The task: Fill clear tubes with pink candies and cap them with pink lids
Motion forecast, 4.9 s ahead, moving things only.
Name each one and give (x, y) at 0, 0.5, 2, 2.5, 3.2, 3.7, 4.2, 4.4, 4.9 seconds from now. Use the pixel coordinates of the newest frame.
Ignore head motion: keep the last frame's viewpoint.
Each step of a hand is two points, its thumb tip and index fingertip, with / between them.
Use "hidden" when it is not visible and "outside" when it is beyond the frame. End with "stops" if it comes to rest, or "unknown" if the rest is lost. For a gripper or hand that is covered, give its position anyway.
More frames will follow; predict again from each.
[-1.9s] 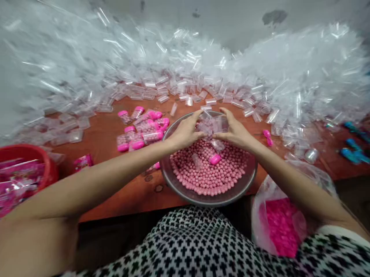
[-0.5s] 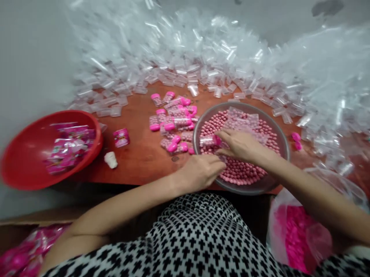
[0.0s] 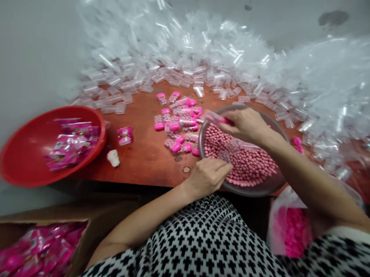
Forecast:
clear plastic tube: hidden hidden (267, 149) (269, 145) (260, 145) (263, 160) (268, 148) (268, 149) (260, 146)
pink flip lid: hidden hidden (295, 141) (294, 146) (274, 142) (303, 141) (297, 143) (295, 143) (276, 151)
left hand: (228, 171)/(231, 170) (222, 144)/(217, 146) (268, 157)/(262, 155) (270, 153)/(269, 147) (264, 148)/(262, 145) (259, 162)/(256, 165) (270, 154)/(273, 149) (269, 153)/(273, 149) (262, 150)/(263, 149)
right hand: (221, 126)/(226, 126) (234, 152)/(238, 147) (300, 138)/(297, 141) (291, 144)/(294, 145) (273, 147)/(267, 138) (306, 142)/(302, 130) (296, 147)/(293, 134) (294, 149)/(290, 133) (278, 159)/(269, 148)

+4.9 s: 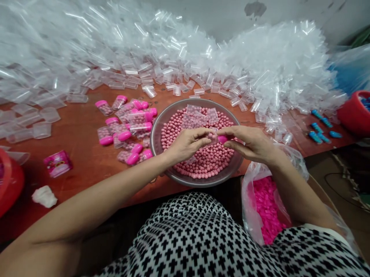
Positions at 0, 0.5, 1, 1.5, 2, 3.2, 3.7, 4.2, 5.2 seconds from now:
pink flip lid: (222, 138) (217, 134) (214, 137) (220, 132) (217, 135) hidden hidden hidden hidden
clear plastic tube: hidden hidden hidden hidden hidden (192, 146) (203, 152) (210, 140) (210, 144)
pink flip lid: hidden hidden hidden hidden hidden hidden (239, 141) (253, 127) (217, 143)
left hand: (213, 140)/(216, 138) (215, 142)/(219, 139) (212, 142)/(217, 141) (214, 136)/(216, 132) (211, 138)/(216, 134) (194, 149)/(199, 146) (216, 153)/(213, 156) (225, 145)/(225, 141) (208, 145)/(214, 142)
right hand: (225, 145)/(216, 137) (217, 140)/(212, 131) (214, 143)/(208, 138) (235, 132)/(226, 127) (215, 130)/(211, 136) (210, 142)/(207, 145) (245, 144)/(241, 137) (255, 131)/(253, 124) (213, 149)/(206, 139)

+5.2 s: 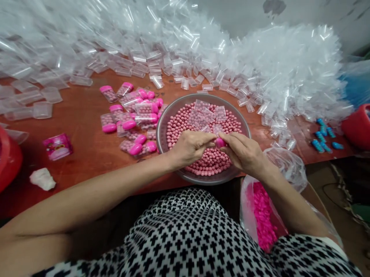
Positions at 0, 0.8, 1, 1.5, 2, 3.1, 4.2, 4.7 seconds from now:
clear plastic tube: (212, 142) (212, 140) (212, 139) (154, 93) stops
pink flip lid: (220, 142) (223, 138) (222, 137) (160, 90) stops
clear plastic tube: hidden hidden hidden hidden (208, 126) (208, 148) (233, 142) (231, 140)
pink flip lid: hidden hidden hidden hidden hidden (250, 138) (245, 134) (242, 133)
left hand: (215, 143)/(221, 141) (218, 142)/(223, 140) (216, 141)/(222, 140) (169, 96)/(168, 83) (207, 134)/(206, 133) (205, 156)/(201, 158) (236, 145)/(236, 137) (233, 143)/(235, 138)
right hand: (221, 148)/(214, 137) (228, 140)/(218, 140) (224, 136)/(219, 138) (246, 121)/(238, 117) (261, 131)/(256, 131) (254, 135)/(249, 134) (245, 134)/(244, 132) (253, 130)/(251, 129)

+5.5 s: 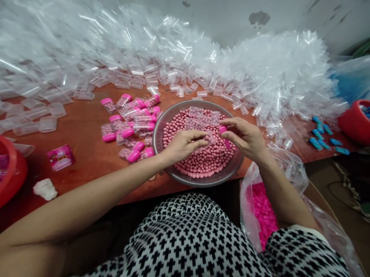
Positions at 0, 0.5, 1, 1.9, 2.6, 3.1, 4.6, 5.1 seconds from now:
clear plastic tube: (210, 138) (202, 141) (205, 153) (201, 140) (203, 136) (200, 139) (195, 136) (194, 137)
pink flip lid: (223, 132) (207, 140) (209, 154) (205, 138) (211, 131) (209, 137) (203, 130) (201, 132)
left hand: (209, 143)/(212, 139) (206, 144)/(210, 143) (205, 152)/(208, 153) (204, 142)/(209, 143) (205, 134)/(207, 130) (203, 139)/(209, 135) (197, 132)/(204, 130) (197, 132)/(204, 129)
right hand: (222, 135)/(218, 125) (209, 145)/(206, 142) (210, 156)/(206, 154) (209, 142)/(202, 138) (226, 142)/(221, 132) (210, 133)/(203, 135) (205, 116)/(192, 130) (198, 122)/(196, 127)

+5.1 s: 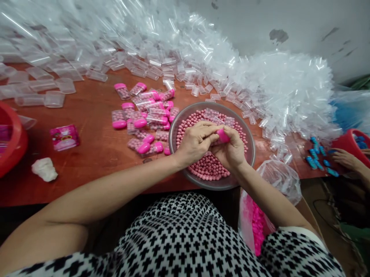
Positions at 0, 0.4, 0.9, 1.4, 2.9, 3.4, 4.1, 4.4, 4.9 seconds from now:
clear plastic tube: (214, 139) (182, 102) hidden hidden hidden hidden hidden hidden hidden
pink flip lid: (223, 136) (190, 100) hidden hidden hidden hidden hidden hidden hidden
clear plastic tube: hidden (214, 151) (214, 146) (221, 145) (246, 155) (244, 151) (237, 146) (233, 147) (232, 149)
pink flip lid: hidden hidden hidden hidden (251, 157) (266, 143) (248, 144) (235, 146) (235, 149)
left hand: (218, 135)/(225, 134) (192, 104)/(194, 99) (211, 147)/(207, 148) (211, 147)/(208, 143) (239, 157)/(231, 150) (242, 155)/(239, 149) (231, 148)/(233, 145) (233, 150)/(236, 147) (233, 152)/(237, 150)
right hand: (222, 126)/(217, 130) (224, 132)/(218, 124) (212, 146)/(212, 144) (245, 142)/(241, 138) (250, 159)/(246, 154) (268, 147)/(263, 138) (247, 148)/(242, 138) (235, 149)/(231, 143) (237, 155)/(231, 145)

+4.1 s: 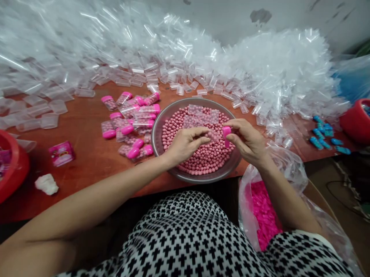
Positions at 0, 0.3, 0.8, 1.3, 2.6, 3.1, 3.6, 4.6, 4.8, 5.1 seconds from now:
clear plastic tube: (213, 136) (208, 138) (208, 141) (213, 145) hidden hidden hidden hidden hidden hidden
pink flip lid: (227, 133) (215, 137) (215, 140) (224, 146) hidden hidden hidden hidden hidden hidden
clear plastic tube: hidden hidden hidden (211, 116) (216, 126) (223, 136) (230, 147) (204, 141) stops
pink flip lid: hidden hidden hidden hidden hidden (243, 149) (242, 146) (209, 141) stops
left hand: (212, 140)/(215, 137) (213, 141)/(218, 138) (214, 143)/(218, 141) (216, 148)/(223, 145) (214, 131)/(219, 126) (200, 152)/(196, 157) (229, 148)/(226, 144) (208, 144)/(211, 149) stops
right hand: (226, 137)/(221, 128) (216, 141)/(212, 135) (217, 146)/(211, 137) (228, 145)/(211, 138) (213, 135)/(215, 131) (250, 139)/(249, 139) (242, 148)/(240, 144) (213, 144)/(204, 134) (215, 151)/(202, 135) (213, 147)/(202, 133)

